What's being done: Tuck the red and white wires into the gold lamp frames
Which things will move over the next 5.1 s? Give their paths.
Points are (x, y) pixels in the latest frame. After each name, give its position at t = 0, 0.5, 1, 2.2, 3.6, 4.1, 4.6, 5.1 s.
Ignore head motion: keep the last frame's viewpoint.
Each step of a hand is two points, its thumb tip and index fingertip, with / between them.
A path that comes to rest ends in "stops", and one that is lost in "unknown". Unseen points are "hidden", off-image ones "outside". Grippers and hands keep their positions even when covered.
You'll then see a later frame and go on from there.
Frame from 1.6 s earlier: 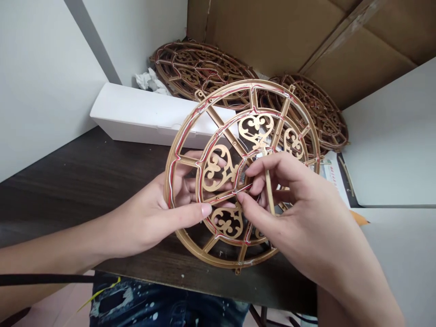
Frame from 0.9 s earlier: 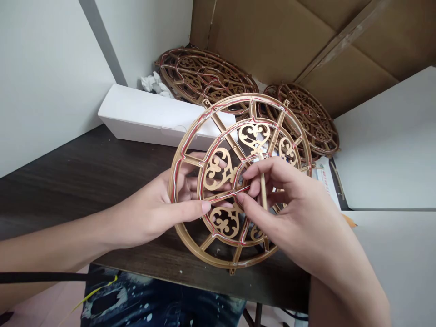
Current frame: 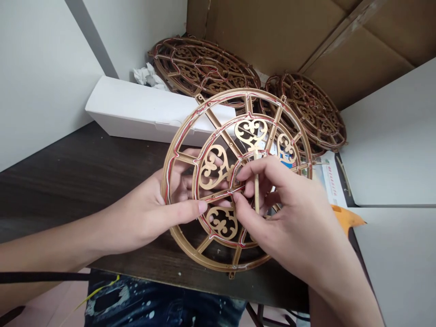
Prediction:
gold round lamp frame with wires: (238, 179) (237, 183) (234, 183) (232, 184) (231, 183) (231, 184) (232, 183) (231, 181)
left hand: (225, 204)/(242, 183) (213, 213)/(234, 171) (214, 215)/(232, 167) (216, 205)/(230, 171) (214, 210)/(229, 165) (217, 214)/(230, 167) (219, 213)/(233, 179) (214, 206)/(235, 194)
right hand: (241, 196)/(242, 186) (241, 195)/(241, 184) (239, 196)/(241, 186) (234, 196)/(239, 186) (236, 195)/(238, 190) (234, 197)/(235, 188) (236, 198)/(238, 191) (232, 197)/(243, 190)

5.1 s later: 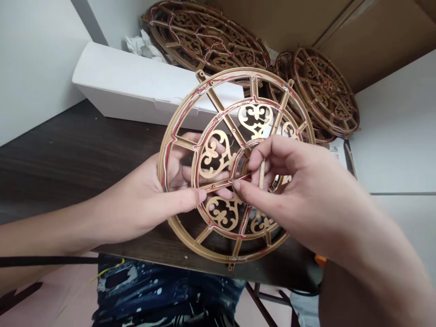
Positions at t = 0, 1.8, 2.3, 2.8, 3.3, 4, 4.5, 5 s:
gold round lamp frame with wires: (238, 164) (234, 164) (236, 165) (249, 159) (247, 156) (241, 163) stops
thin wooden stick: (262, 174) hidden (256, 179) (274, 208) (317, 199) (271, 205) (265, 205) (262, 207)
left hand: (220, 191)/(244, 178) (218, 197)/(241, 152) (225, 199)/(247, 163) (223, 196)/(245, 163) (219, 190)/(238, 165) (225, 193)/(241, 168) (224, 185)/(244, 176) (229, 187)/(245, 161)

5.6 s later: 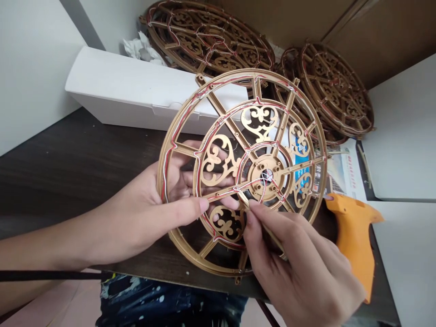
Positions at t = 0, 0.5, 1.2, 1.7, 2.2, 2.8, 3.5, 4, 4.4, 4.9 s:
gold round lamp frame with wires: (245, 172) (245, 171) (250, 175) (263, 182) (261, 183) (256, 183) (256, 183) (253, 183) (260, 178) (265, 139)
thin wooden stick: (266, 228) (269, 225) (247, 206) (249, 213) (263, 219) (280, 227) (280, 229) (274, 228) (296, 223) (313, 198)
left hand: (225, 215)/(248, 183) (225, 214)/(245, 170) (226, 221)/(248, 189) (232, 230)/(252, 202) (242, 198)/(248, 161) (222, 209)/(246, 182) (234, 207)/(248, 163) (233, 204)/(242, 164) (230, 211)/(248, 181) (206, 180)/(217, 149)
right hand: (251, 218)/(252, 209) (256, 218)/(253, 210) (254, 230)/(247, 216) (267, 248)/(255, 236) unknown

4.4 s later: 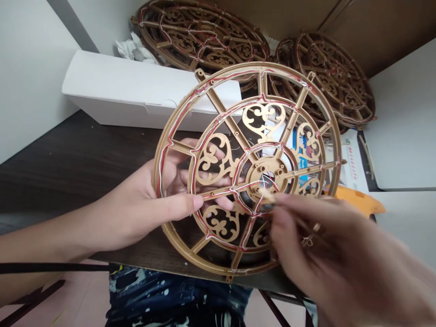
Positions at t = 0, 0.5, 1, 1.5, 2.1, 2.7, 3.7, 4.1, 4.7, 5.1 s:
gold round lamp frame with wires: (250, 169) (253, 131) (254, 153) (235, 162) (232, 155) (229, 155) (230, 156) (226, 152) (235, 159) (236, 165)
thin wooden stick: (290, 213) (311, 182) (326, 160) (337, 144) stops
left hand: (221, 202)/(239, 173) (197, 172)/(207, 143) (211, 185)/(209, 156) (209, 184)/(215, 152) (209, 180)/(219, 142) (208, 180)/(219, 143) (205, 181)/(222, 142) (205, 185)/(217, 150) (210, 180)/(213, 151) (214, 182)/(217, 158)
right hand: (265, 219)/(261, 208) (322, 188)/(324, 179) (279, 178)/(274, 170) (238, 175)/(241, 163) (238, 173)/(241, 161) (232, 175)/(241, 160) (232, 176)/(244, 168) (231, 175)/(243, 179) (240, 182)/(244, 182) (236, 182)/(242, 178)

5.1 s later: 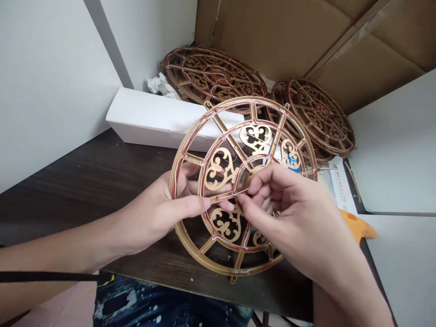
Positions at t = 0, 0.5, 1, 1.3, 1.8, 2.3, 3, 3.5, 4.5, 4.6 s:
gold round lamp frame with wires: (244, 185) (247, 185) (248, 184) (248, 186) (248, 187) (244, 189) (251, 193) (252, 196) (254, 194) (254, 192)
left hand: (226, 200)/(228, 178) (227, 199)/(230, 178) (224, 202)/(234, 183) (225, 207)/(231, 184) (226, 203)/(232, 184) (226, 204)/(230, 184) (227, 209)/(239, 190) (228, 209)/(243, 192) (229, 207)/(232, 181) (228, 206)/(235, 181)
right hand: (242, 200)/(248, 197) (247, 204)/(251, 201) (243, 201)/(249, 206) (245, 204)/(251, 204) (243, 203)/(248, 206) (240, 202)/(246, 203) (242, 201)/(243, 200) (242, 200)/(245, 201) stops

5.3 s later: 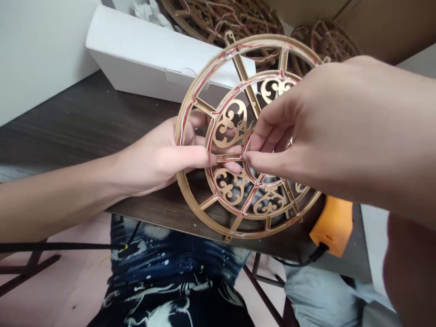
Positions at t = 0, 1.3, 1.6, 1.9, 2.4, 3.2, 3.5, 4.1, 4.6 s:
gold round lamp frame with wires: (255, 138) (258, 148) (264, 154) (266, 153) (272, 151) (263, 141) stops
left hand: (227, 164)/(246, 130) (230, 162)/(240, 136) (236, 159)/(245, 138) (236, 157)/(249, 136) (238, 161)/(252, 142) (232, 167)/(249, 135) (236, 158)/(256, 137) (238, 159)/(254, 144) (235, 156)/(252, 133)

